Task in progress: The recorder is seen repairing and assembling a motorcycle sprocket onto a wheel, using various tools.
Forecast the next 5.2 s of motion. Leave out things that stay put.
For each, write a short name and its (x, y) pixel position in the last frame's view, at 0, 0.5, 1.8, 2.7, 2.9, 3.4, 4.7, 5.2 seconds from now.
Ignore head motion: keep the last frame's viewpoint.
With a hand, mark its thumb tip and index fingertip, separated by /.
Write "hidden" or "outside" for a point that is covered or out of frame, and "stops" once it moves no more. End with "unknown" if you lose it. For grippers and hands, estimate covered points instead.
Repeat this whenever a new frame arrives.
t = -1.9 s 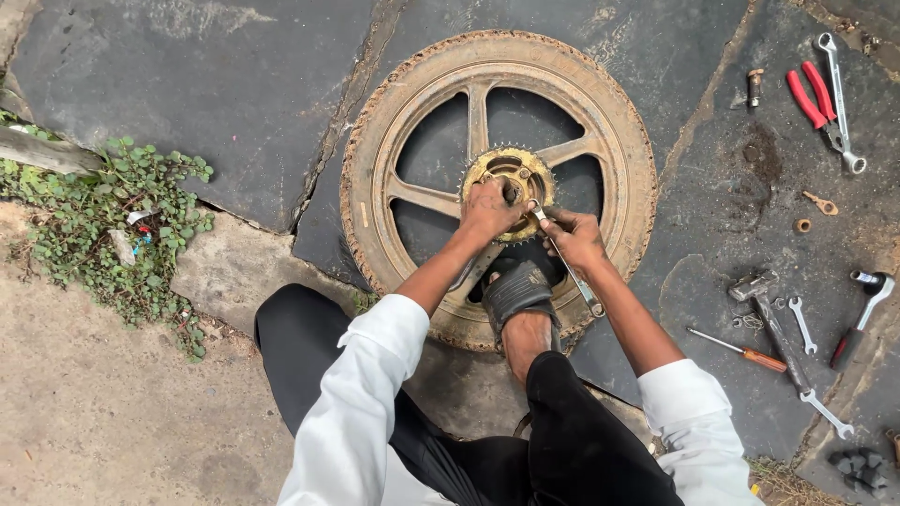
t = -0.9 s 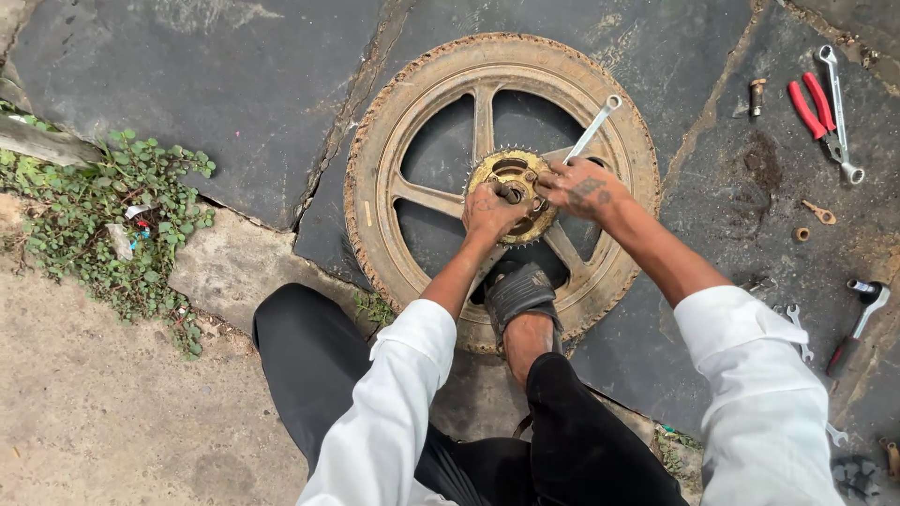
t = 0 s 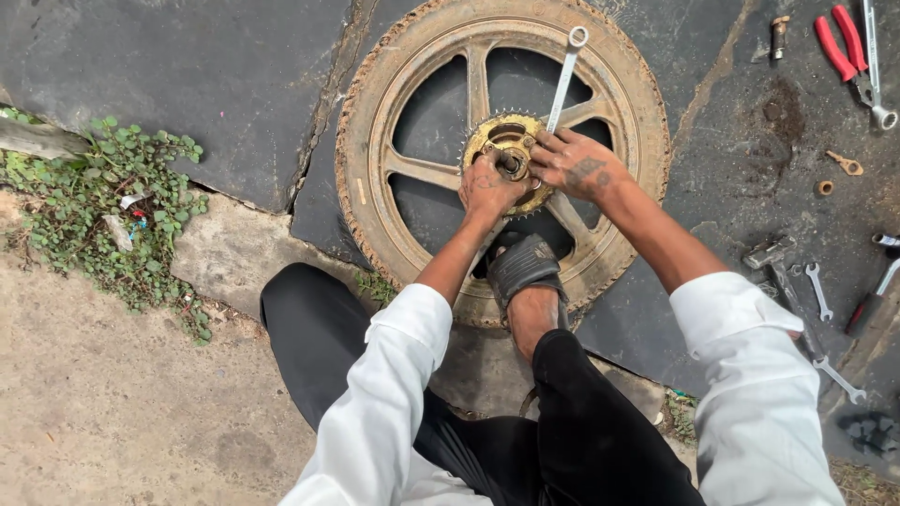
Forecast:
silver ring spanner: (560, 98) (572, 238) (554, 73) (550, 78) (589, 168) (571, 198) (536, 245) (514, 118)
left hand: (535, 183)/(511, 165) (535, 185)/(509, 170) (528, 153)/(521, 141) (519, 156)/(515, 145) (507, 179)/(502, 169) (499, 195)/(488, 184) stops
right hand: (554, 169)/(536, 162) (543, 207)/(545, 195) (549, 123)/(540, 118) (548, 135)/(530, 128) (551, 187)/(534, 165) (541, 205)/(524, 188) (518, 230)/(525, 224) (521, 161)/(516, 156)

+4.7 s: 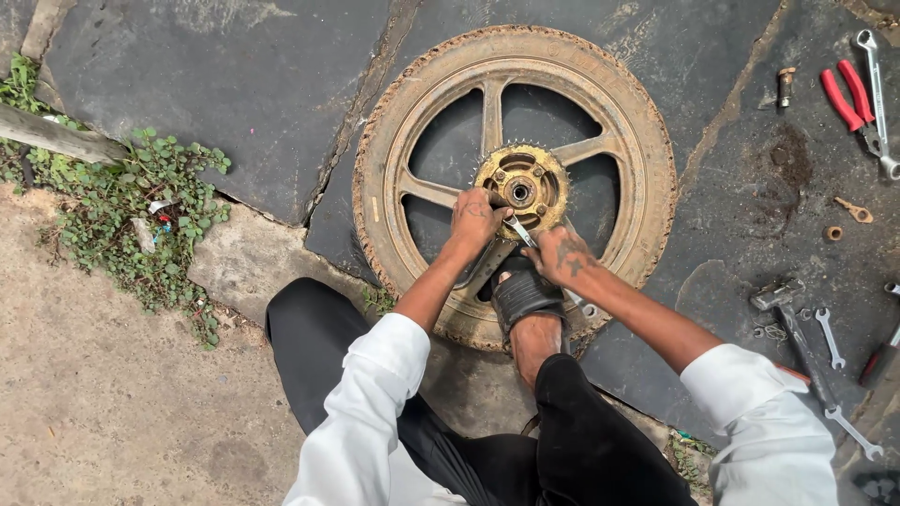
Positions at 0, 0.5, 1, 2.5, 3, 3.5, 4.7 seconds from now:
silver ring spanner: (550, 264) (537, 142) (578, 180) (545, 152) (551, 150) (558, 161) hidden
right hand: (533, 249)/(540, 244) (540, 182)/(535, 177) (558, 205)/(556, 200) (551, 173)/(535, 161) (567, 168)/(554, 158) (565, 173)/(555, 162) (667, 227)/(679, 225)

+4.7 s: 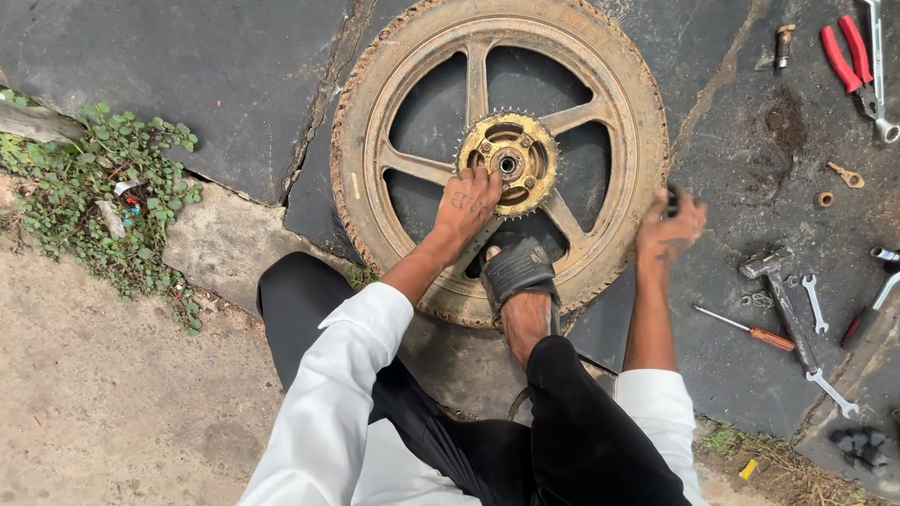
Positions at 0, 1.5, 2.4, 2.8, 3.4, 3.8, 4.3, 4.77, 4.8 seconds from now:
left hand: (484, 195)/(482, 186) (493, 194)/(488, 178) (502, 195)/(495, 180) (508, 191)/(496, 173) (498, 196)/(493, 177) (494, 177)/(488, 184) (473, 161)/(479, 124) (496, 146)/(475, 143) (494, 150)/(477, 143)
right hand: (651, 201)/(662, 199) (524, 193)/(530, 174) (527, 191)/(531, 175) (531, 191)/(526, 177) (529, 192)/(531, 173) (524, 186)/(528, 171) (522, 141)/(532, 131) (519, 149)/(513, 129) (518, 147)/(515, 127)

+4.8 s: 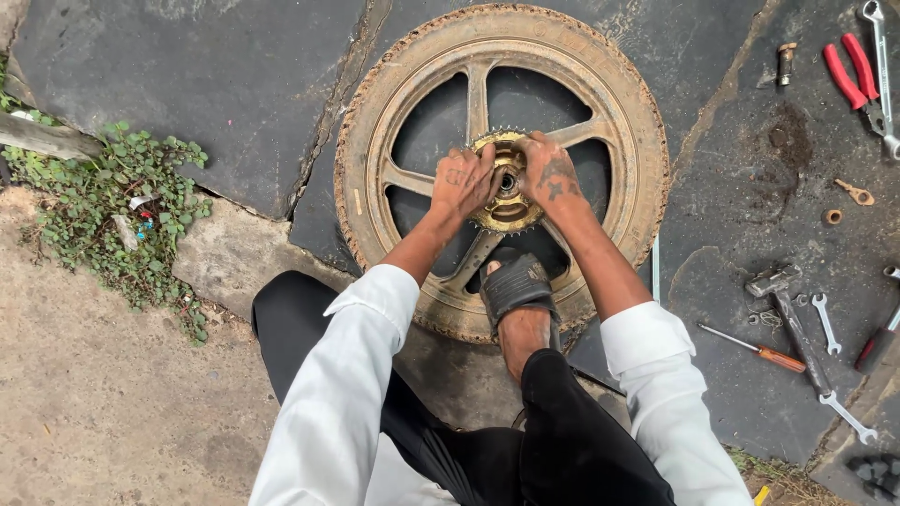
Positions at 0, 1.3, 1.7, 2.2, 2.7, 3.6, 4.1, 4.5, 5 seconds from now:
brass-coloured sprocket: (506, 181) (506, 181) (506, 181) (506, 181) (506, 181) (518, 210) (522, 203) (520, 200) (520, 195)
left hand: (499, 170)/(482, 163) (492, 175)/(485, 165) (490, 164)/(486, 161) (469, 163)/(493, 166) (472, 159)/(497, 169) (494, 199)/(465, 181) (501, 187)/(477, 180) (503, 182)/(469, 175) (507, 181)/(467, 167)
right hand: (523, 168)/(519, 147) (521, 170)/(525, 155) (524, 174)/(524, 152) (527, 169)/(527, 152) (524, 173)/(521, 159) (734, 290)/(736, 286) (737, 231)/(747, 225) (537, 219)/(574, 180) (540, 220)/(581, 178)

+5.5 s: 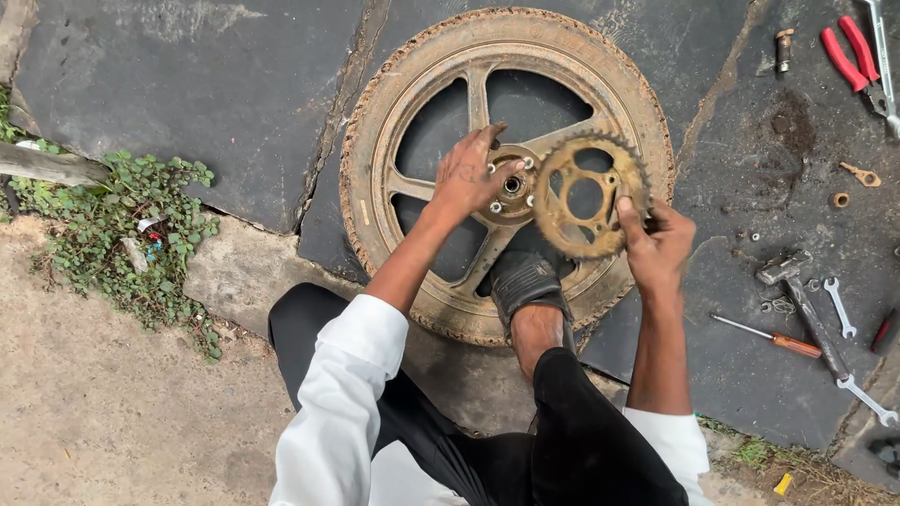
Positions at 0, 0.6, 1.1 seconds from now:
brass-coloured sprocket: (591, 197) (664, 338) (704, 362)
left hand: (524, 164)/(504, 133) (504, 188)/(505, 148) (514, 173)/(526, 121)
right hand: (622, 207)/(624, 216) (677, 332)/(690, 339) (726, 373)/(743, 374)

